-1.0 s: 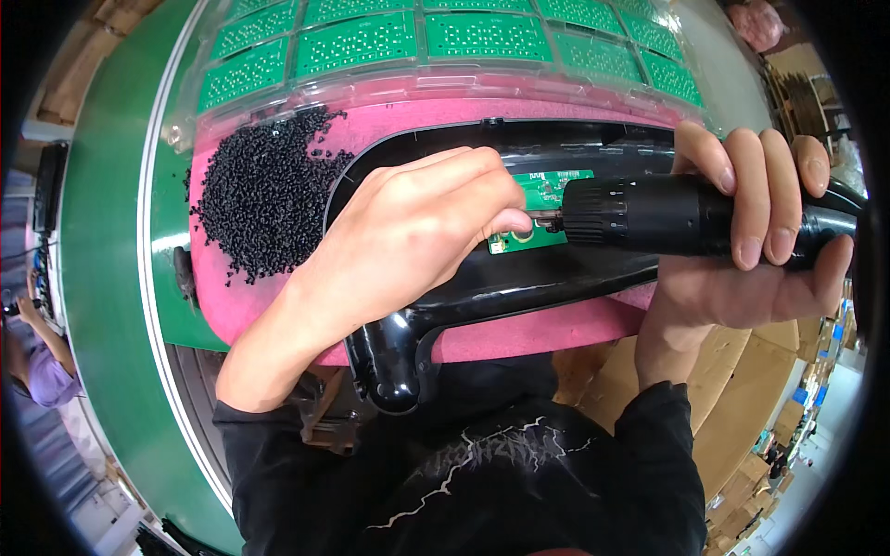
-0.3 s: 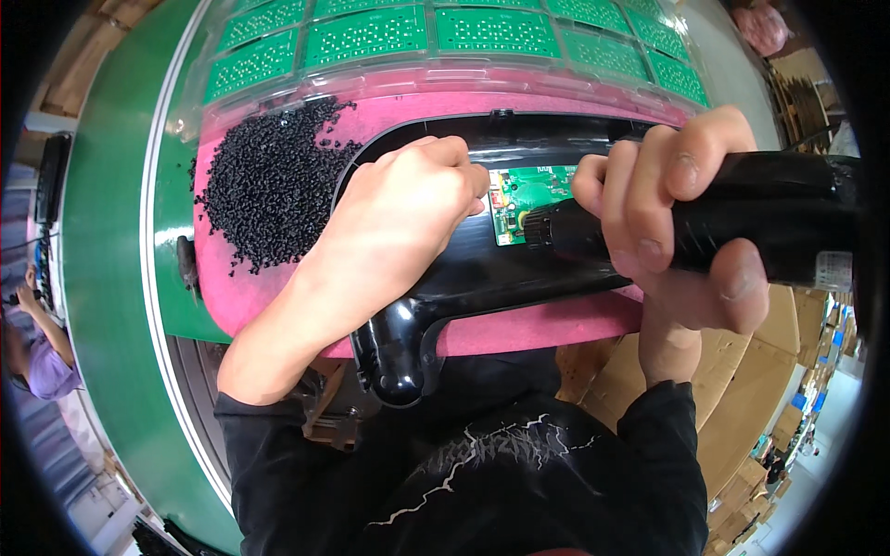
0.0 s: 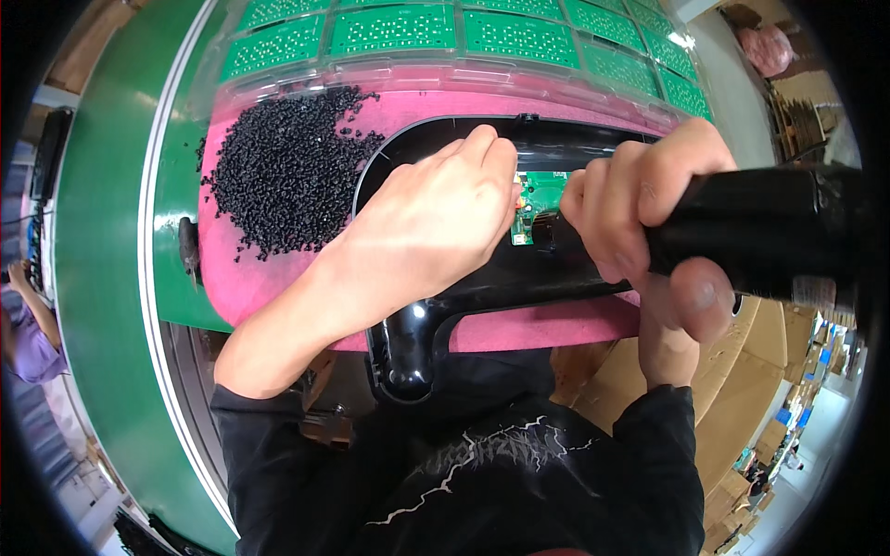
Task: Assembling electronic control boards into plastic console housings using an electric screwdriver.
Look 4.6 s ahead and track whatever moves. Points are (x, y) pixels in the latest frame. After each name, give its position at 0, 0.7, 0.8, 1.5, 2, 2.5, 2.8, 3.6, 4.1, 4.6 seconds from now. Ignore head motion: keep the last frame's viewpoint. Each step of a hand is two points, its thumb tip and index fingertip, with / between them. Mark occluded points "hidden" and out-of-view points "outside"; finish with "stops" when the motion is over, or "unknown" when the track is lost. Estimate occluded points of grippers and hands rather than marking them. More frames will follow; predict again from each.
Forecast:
black electric screwdriver: (709, 229) (714, 252) (720, 255) (758, 231) (753, 218) (708, 146) stops
black plastic console housing with green circuit board: (542, 250) (542, 250) (542, 250) (575, 232) (570, 225) (583, 227) (577, 242) hidden (79, 228) hidden
left hand: (509, 196)/(495, 180) (539, 238)/(535, 209) (536, 259)/(545, 212) (500, 262)/(557, 162) (505, 255)/(553, 173) (463, 148)/(474, 112) (469, 169)/(459, 151) (95, 327)/(90, 281) (63, 293)/(74, 271) (49, 261)/(46, 231)
right hand: (702, 283)/(662, 178) (820, 350)/(817, 250) (825, 346)/(819, 244) (791, 256)/(754, 181) (796, 226)/(743, 164) (585, 444)/(590, 407) outside outside outside (740, 348)/(738, 325)

